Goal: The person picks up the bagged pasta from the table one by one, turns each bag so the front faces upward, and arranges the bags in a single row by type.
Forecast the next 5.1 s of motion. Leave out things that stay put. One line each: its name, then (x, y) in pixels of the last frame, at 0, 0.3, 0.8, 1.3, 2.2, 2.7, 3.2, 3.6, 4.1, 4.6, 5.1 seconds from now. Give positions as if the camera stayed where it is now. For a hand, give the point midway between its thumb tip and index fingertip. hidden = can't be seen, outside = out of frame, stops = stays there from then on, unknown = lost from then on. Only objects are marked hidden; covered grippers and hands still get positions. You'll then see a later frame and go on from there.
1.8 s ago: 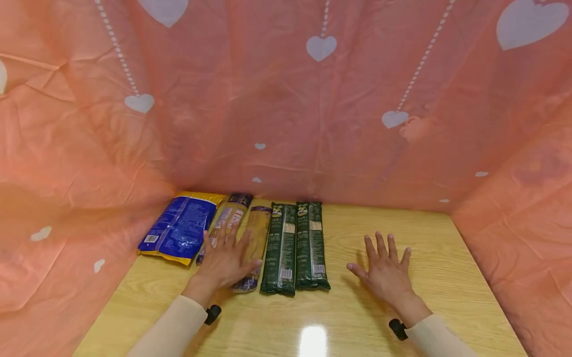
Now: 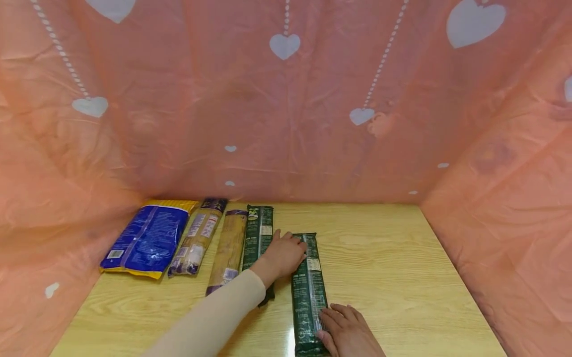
green and red Olivoila spaghetti bag: (308, 293) (309, 294) (309, 292) (311, 278) (317, 259) (322, 254) (320, 254) (323, 255) (322, 256) (320, 259) (317, 259)
left hand: (303, 255) (309, 238) (311, 236) (312, 216) (307, 198) (307, 192) (307, 198) (316, 197) (316, 197) (310, 199) (300, 202)
right hand: (314, 325) (328, 338) (327, 343) (324, 330) (325, 313) (328, 300) (323, 298) (326, 299) (328, 303) (327, 306) (323, 309)

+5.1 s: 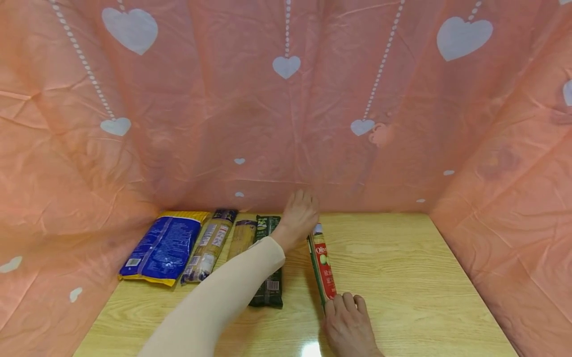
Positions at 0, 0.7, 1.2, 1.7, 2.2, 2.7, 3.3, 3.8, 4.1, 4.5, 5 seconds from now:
green and red Olivoila spaghetti bag: (323, 265) (318, 268) (312, 264) (314, 266) (332, 267) (343, 270) (343, 272) (339, 270) (341, 270) (356, 263) (370, 260)
left hand: (306, 209) (303, 206) (301, 206) (293, 208) (307, 210) (317, 214) (328, 241) (331, 264) (335, 270) (350, 264) (362, 266)
right hand: (329, 314) (331, 312) (320, 303) (329, 305) (349, 306) (358, 308) (358, 301) (335, 282) (336, 283) (353, 277) (371, 276)

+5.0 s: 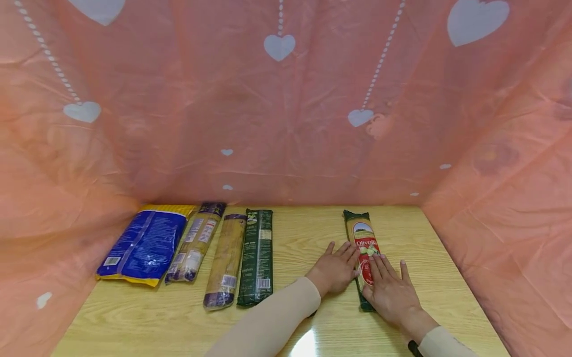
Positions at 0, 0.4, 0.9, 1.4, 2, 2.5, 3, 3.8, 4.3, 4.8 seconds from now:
green and red Olivoila spaghetti bag: (366, 258) (383, 256) (393, 255) (394, 254) (396, 257) stops
green and red Olivoila spaghetti bag: (256, 256) (256, 256) (257, 256) (262, 256) (290, 271) (292, 284) (292, 288) (292, 289) (293, 289) (293, 276)
left hand: (356, 263) (331, 256) (262, 244) (260, 250) (288, 267) (288, 282) (287, 268) (293, 236) (290, 230) (294, 210)
right hand: (365, 272) (381, 271) (393, 269) (393, 269) (391, 266) (394, 271) (348, 296) (311, 337) (310, 337) (307, 324)

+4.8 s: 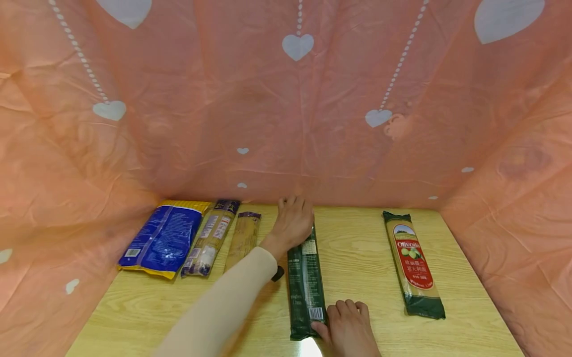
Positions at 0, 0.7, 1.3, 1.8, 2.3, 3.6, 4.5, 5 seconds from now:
green and red Olivoila spaghetti bag: (305, 276) (314, 261) (316, 263) (308, 265) (302, 272) (331, 269) (334, 277) (359, 268)
left hand: (307, 210) (301, 201) (310, 204) (298, 201) (289, 214) (307, 222) (330, 285) (352, 279)
right hand: (318, 325) (324, 308) (321, 312) (303, 321) (307, 309) (338, 307) (333, 301) (356, 293)

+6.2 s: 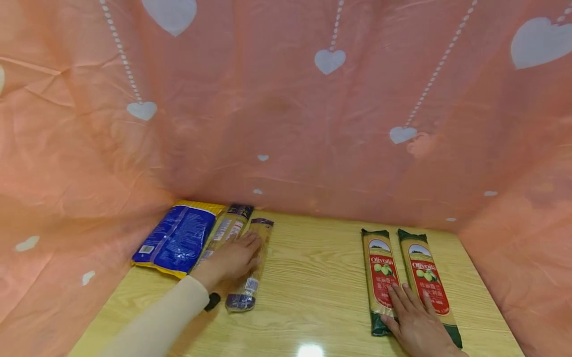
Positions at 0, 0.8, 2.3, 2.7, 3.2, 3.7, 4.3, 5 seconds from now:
clear and purple La Sicilia spaghetti bag: (250, 264) (277, 262) (300, 296) (301, 298) (301, 299) (301, 298) (303, 282) (313, 274)
left hand: (260, 251) (282, 265) (297, 283) (297, 250) (298, 247) (298, 241) (299, 225) (312, 217)
right hand: (378, 305) (379, 304) (371, 312) (325, 339) (313, 347) (312, 346) (311, 332) (315, 320)

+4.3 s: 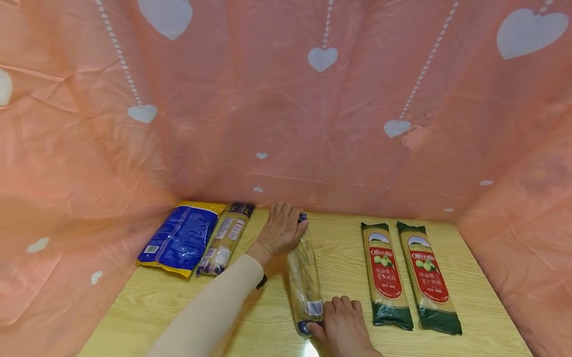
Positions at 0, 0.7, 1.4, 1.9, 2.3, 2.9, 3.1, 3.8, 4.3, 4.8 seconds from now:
clear and purple La Sicilia spaghetti bag: (304, 275) (314, 267) (314, 256) (308, 257) (303, 259) (326, 265) (329, 266) (332, 272) (335, 271) (342, 266)
left hand: (299, 220) (312, 212) (302, 208) (302, 207) (291, 211) (317, 217) (324, 220) (325, 249) (327, 278) (336, 272)
right hand: (314, 324) (317, 312) (315, 303) (318, 300) (311, 303) (331, 310) (334, 310) (337, 300) (332, 295) (342, 288)

